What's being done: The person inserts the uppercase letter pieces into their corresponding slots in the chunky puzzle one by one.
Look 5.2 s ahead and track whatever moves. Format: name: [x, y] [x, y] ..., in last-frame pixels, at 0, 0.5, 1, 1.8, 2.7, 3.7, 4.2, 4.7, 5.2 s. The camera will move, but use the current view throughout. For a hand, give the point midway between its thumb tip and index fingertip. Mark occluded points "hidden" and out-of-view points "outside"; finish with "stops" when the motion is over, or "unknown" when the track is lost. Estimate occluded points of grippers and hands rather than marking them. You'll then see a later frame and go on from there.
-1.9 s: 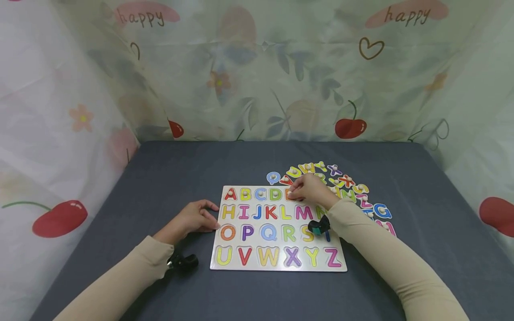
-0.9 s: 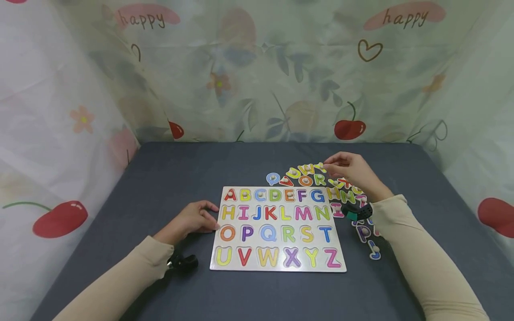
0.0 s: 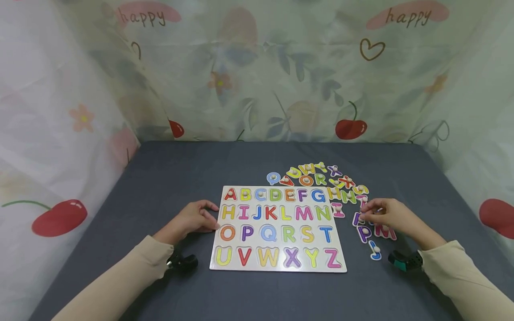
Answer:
purple letter F piece: [359, 218] [359, 219] [355, 212] [307, 191] [303, 194] stops
right hand: [356, 213] [355, 218] [351, 211] [307, 190] [301, 193] [304, 188] [338, 170] [362, 180] [377, 200]

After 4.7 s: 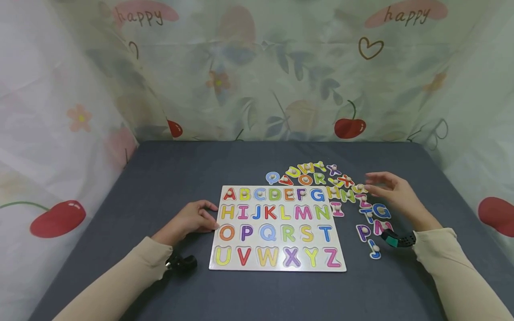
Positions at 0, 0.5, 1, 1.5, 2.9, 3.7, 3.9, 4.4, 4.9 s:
blue letter G piece: [381, 211] [381, 211] [380, 211] [380, 210] [341, 186] [317, 194] stops
right hand: [361, 179] [376, 199] [377, 208] [374, 210] [337, 186] [314, 192] stops

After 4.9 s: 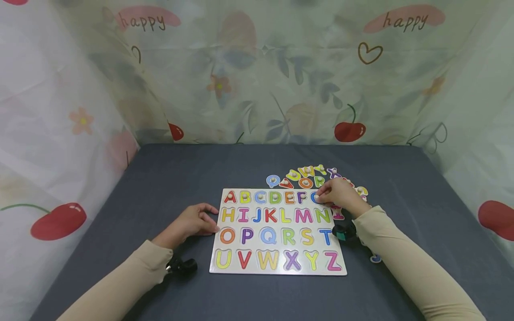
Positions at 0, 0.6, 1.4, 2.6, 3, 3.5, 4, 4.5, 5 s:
yellow letter H piece: [334, 196] [334, 196] [334, 196] [333, 192] [332, 190] [312, 188] [264, 200] [230, 214] [226, 215]
right hand: [315, 197] [320, 186] [332, 189] [331, 191] [329, 189] [311, 188] [266, 200] [233, 213] [228, 214]

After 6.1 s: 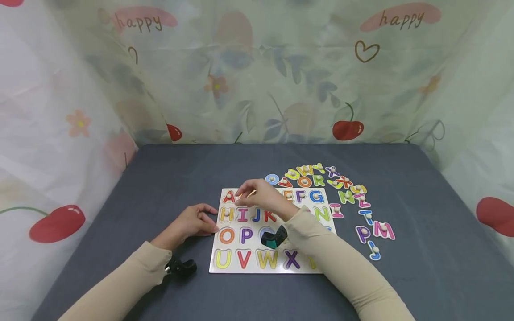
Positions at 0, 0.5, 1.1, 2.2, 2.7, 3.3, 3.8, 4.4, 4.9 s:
pink letter I piece: [336, 211] [336, 211] [336, 211] [338, 210] [322, 190] [269, 196] [244, 214] stops
right hand: [237, 199] [289, 188] [332, 198] [333, 208] [320, 190] [269, 195] [246, 210] [242, 213] [242, 213]

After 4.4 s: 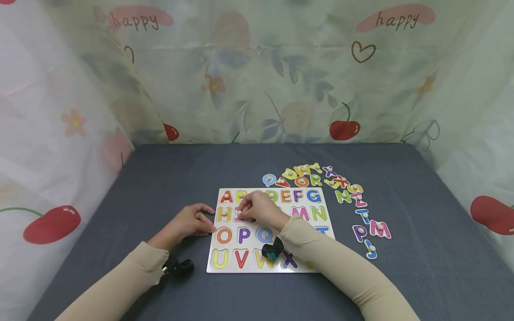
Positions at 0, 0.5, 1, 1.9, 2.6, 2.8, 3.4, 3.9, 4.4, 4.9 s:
blue letter J piece: hidden hidden hidden [370, 252] [370, 252] [370, 252] [370, 250] [358, 219] [303, 199] [258, 210]
right hand: [240, 213] [239, 213] [267, 194] [346, 190] [360, 235] [363, 243] [366, 247] [352, 219] [302, 199] [260, 206]

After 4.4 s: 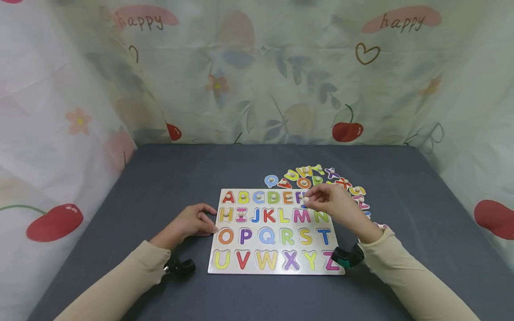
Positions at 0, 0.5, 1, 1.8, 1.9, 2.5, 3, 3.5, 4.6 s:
blue letter J piece: [305, 201] [260, 210] [255, 215] stops
right hand: [304, 200] [262, 207] [257, 213] [256, 215] [256, 214] [287, 194] [336, 173] [343, 177] [344, 178]

